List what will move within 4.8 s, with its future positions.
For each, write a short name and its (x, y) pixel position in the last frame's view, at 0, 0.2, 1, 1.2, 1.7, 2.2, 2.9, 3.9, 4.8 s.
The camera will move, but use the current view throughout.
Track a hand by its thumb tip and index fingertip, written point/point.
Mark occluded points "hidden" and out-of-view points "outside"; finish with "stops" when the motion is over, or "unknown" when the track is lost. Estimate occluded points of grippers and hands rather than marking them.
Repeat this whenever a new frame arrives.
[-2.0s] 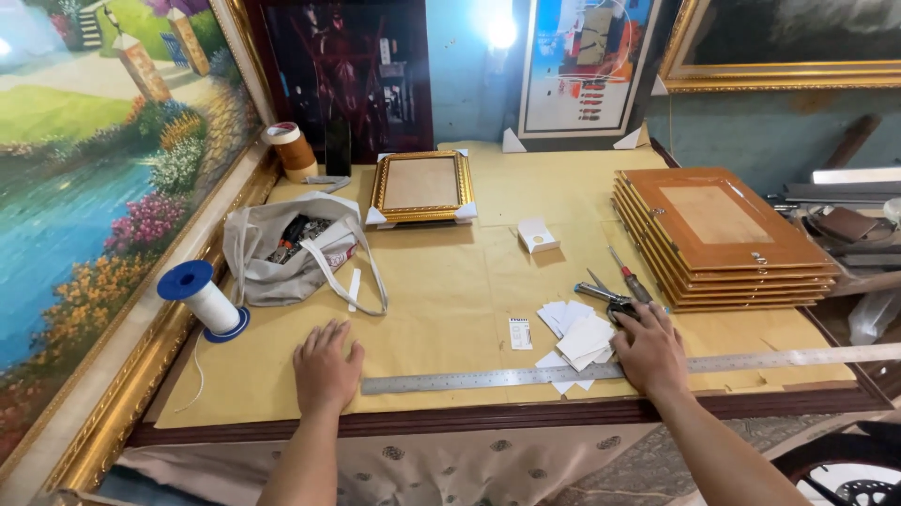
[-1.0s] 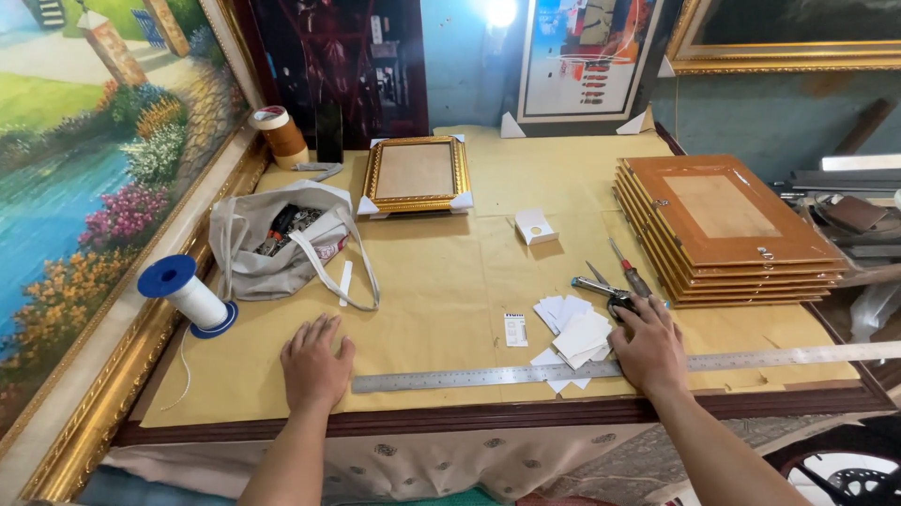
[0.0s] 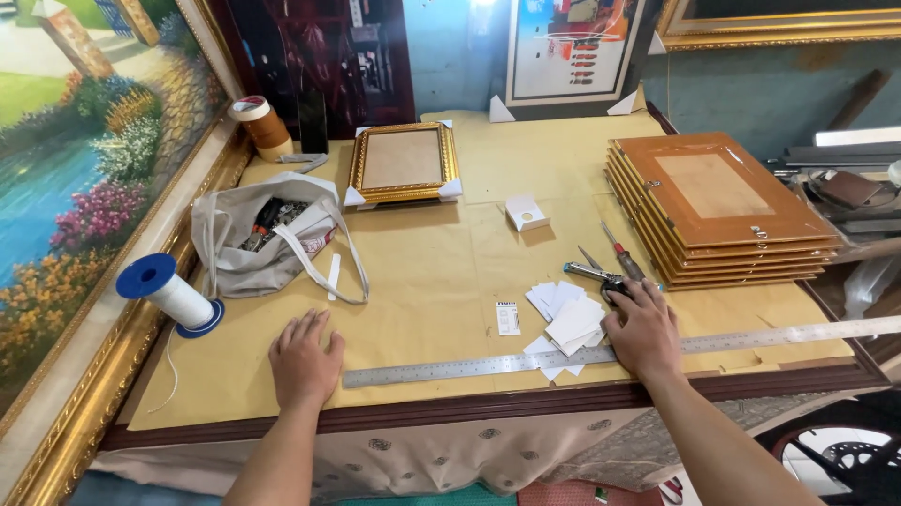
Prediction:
left hand: (335, 334)/(326, 315) (335, 334)/(326, 314) (334, 335)/(325, 316) (334, 329)/(324, 308) (335, 334)/(326, 314) (334, 334)/(327, 314) (334, 327)/(326, 304) (348, 315)/(325, 294) (690, 176)/(659, 176)
right hand: (613, 315)/(608, 296) (612, 315)/(607, 296) (614, 316)/(609, 296) (611, 311)/(607, 292) (614, 313)/(608, 295) (613, 313)/(608, 293) (608, 302)/(607, 279) (605, 290)/(605, 266) (801, 169)/(816, 160)

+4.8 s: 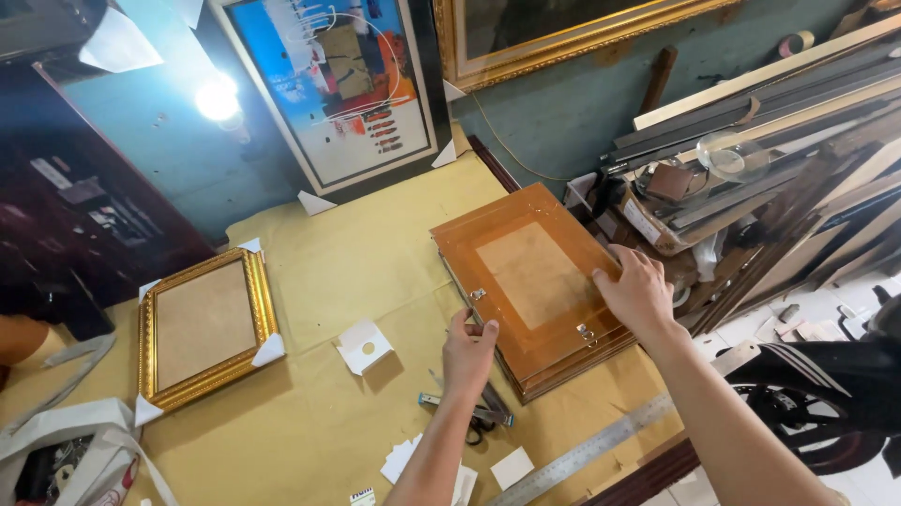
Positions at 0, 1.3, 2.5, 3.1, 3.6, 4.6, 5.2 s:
gold picture frame with brown backing: (535, 277) (250, 382) outside outside outside outside outside
small white paper corner piece: hidden hidden hidden hidden (343, 443) (257, 441) (255, 442)
left hand: (491, 322)/(468, 311) (200, 464)/(139, 435) (239, 477)/(218, 460) (237, 472)/(219, 456) (237, 482)/(225, 464) (237, 474)/(209, 462) (242, 469)/(207, 467)
right hand: (597, 274)/(611, 250) (326, 437)/(313, 371) (327, 472)/(318, 455) (380, 481)/(372, 468) (348, 445)/(346, 432) (299, 423)/(308, 405) (291, 427)/(303, 414)

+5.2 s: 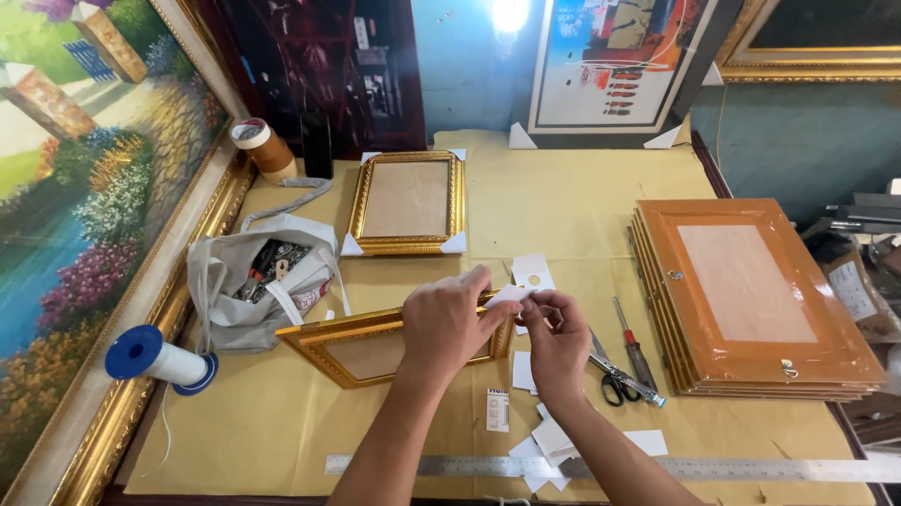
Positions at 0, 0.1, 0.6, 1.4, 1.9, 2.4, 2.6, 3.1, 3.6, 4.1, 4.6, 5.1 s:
gold picture frame with brown backing: (397, 344) (397, 344) (397, 348) (391, 354) (396, 361) (400, 376) stops
metal stapler with blue tips: (629, 382) (629, 382) (629, 382) (594, 354) (589, 331) (563, 348) (559, 362) (571, 372) stops
small white paper corner piece: (508, 297) (509, 297) (513, 304) (520, 319) (522, 339) (528, 369) (529, 386) (530, 395) stops
left hand: (511, 309)/(482, 295) (510, 310)/(482, 295) (511, 317)/(487, 302) (509, 332)/(511, 311) (515, 349)/(515, 329) (521, 377)/(519, 363) (523, 392)/(522, 374) (522, 402)/(521, 383) (521, 402)/(518, 381) (517, 407)/(515, 385) (521, 406)/(523, 360) (518, 405)/(522, 360)
right hand: (528, 301)/(538, 297) (528, 306)/(538, 295) (517, 320)/(523, 295) (576, 352)/(585, 335) (565, 320)/(583, 315) (551, 360)/(546, 332) (549, 370)/(526, 338) (541, 400)/(512, 352) (538, 399)/(511, 359) (531, 410)/(516, 374) (532, 410)/(529, 382) (527, 401)/(531, 382)

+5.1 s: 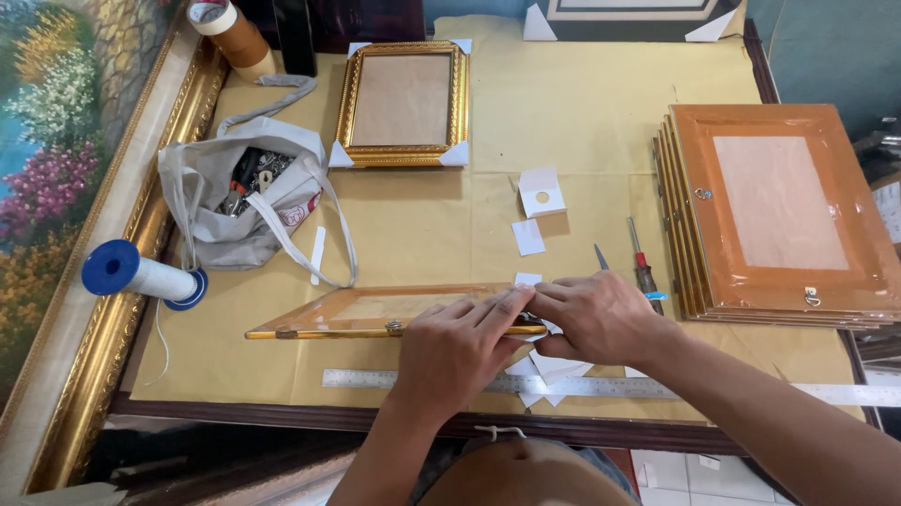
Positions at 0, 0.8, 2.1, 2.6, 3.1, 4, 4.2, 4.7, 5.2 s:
gold picture frame with brown backing: (394, 309) (386, 272) (395, 272) (387, 273) (379, 281) (380, 306) stops
metal stapler with blue tips: (577, 308) (577, 254) (553, 275) (556, 271) (588, 284) (526, 305) (526, 309) (538, 317) (535, 323)
small white paper corner piece: (531, 335) (528, 254) (515, 265) (520, 268) (521, 290) (525, 327) (526, 330) (522, 337) (520, 341)
left hand: (520, 339)/(528, 292) (519, 252)/(511, 250) (516, 264)/(507, 246) (515, 261)/(512, 255) (515, 289)/(517, 273) (514, 329)/(508, 315) (515, 334)/(509, 320) (522, 342)/(515, 299) (519, 346)/(515, 300)
right hand: (530, 334)/(535, 314) (540, 265)/(544, 215) (523, 270)/(521, 249) (529, 268)/(526, 253) (566, 254)/(545, 248) (522, 335)/(501, 296) (521, 338)/(497, 302) (519, 345)/(514, 324) (513, 349)/(520, 333)

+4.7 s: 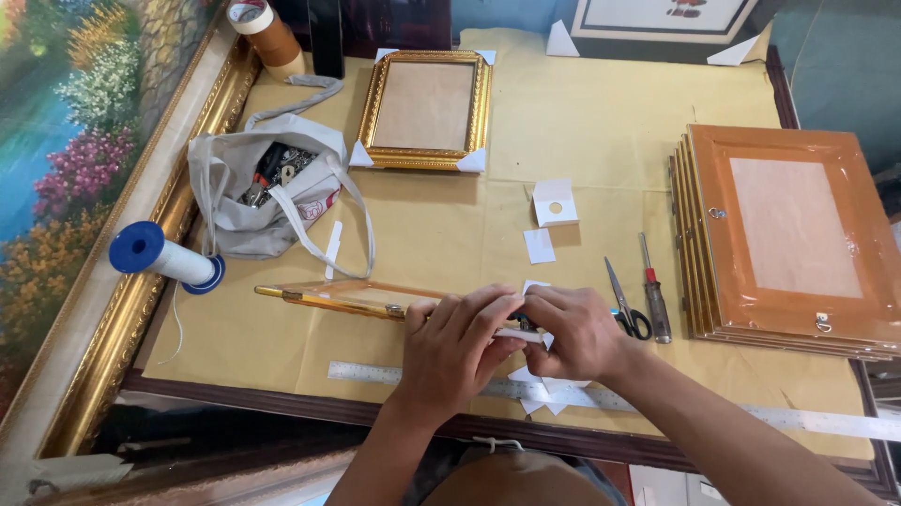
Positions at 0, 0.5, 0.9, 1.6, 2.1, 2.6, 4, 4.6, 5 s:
gold picture frame with brown backing: (394, 302) (393, 301) (391, 298) (395, 281) (420, 269) (468, 257) (416, 255) (407, 268) (425, 258)
metal stapler with blue tips: (542, 320) (538, 325) (536, 321) (554, 294) (596, 255) (622, 292) (569, 342) (570, 285) (565, 271)
small white paper corner piece: (525, 336) (523, 340) (524, 334) (524, 296) (546, 248) (618, 251) hidden (534, 282) (521, 307)
small white paper corner piece: hidden hidden hidden hidden hidden hidden (559, 270) (551, 217) (543, 204)
left hand: (524, 341)/(520, 299) (521, 345)/(520, 300) (517, 340)/(519, 298) (518, 302)/(522, 261) (386, 262)/(297, 240) (409, 252)/(368, 254) (442, 239)/(416, 203) (525, 258)/(504, 207) (556, 237)/(516, 200)
right hand: (522, 346)/(518, 326) (516, 348)/(523, 334) (519, 341)/(525, 333) (522, 298)/(524, 281) (564, 248)/(563, 249) (636, 252)/(640, 244) (577, 278)/(581, 282) (575, 237)/(576, 229) (566, 215)/(566, 224)

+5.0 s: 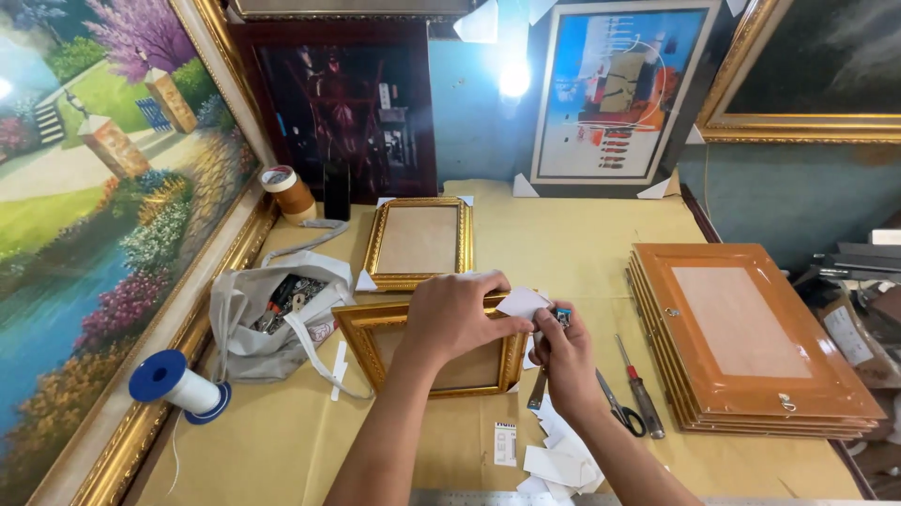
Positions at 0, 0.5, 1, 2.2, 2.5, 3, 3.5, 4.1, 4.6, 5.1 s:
gold picture frame with brown backing: (434, 351) (432, 339) (429, 337) (423, 371) (426, 389) (435, 410) (442, 413) (443, 414) (444, 414) (436, 407)
metal stapler with blue tips: (548, 358) (560, 342) (542, 346) (585, 379) (602, 391) (557, 397) (557, 421) (562, 431) (561, 430) (587, 424)
small white paper corner piece: (522, 304) (523, 291) (517, 290) (533, 340) (543, 375) (551, 430) (552, 452) (555, 458) (556, 455) (551, 430)
left hand: (535, 325)/(501, 301) (529, 300)/(490, 288) (528, 298)/(491, 286) (529, 351)/(524, 333) (536, 383)/(528, 371) (541, 435)/(538, 421) (539, 452)/(539, 433) (537, 459)/(537, 439) (537, 457)/(539, 437) (540, 432)/(538, 420)
right hand: (541, 312)/(543, 319) (538, 328)/(538, 314) (529, 332)/(540, 291) (569, 334)/(553, 321) (574, 342)/(567, 358) (566, 431)/(535, 383) (557, 453)/(532, 411) (558, 455)/(539, 425) (560, 450)/(542, 426) (549, 428)/(558, 398)

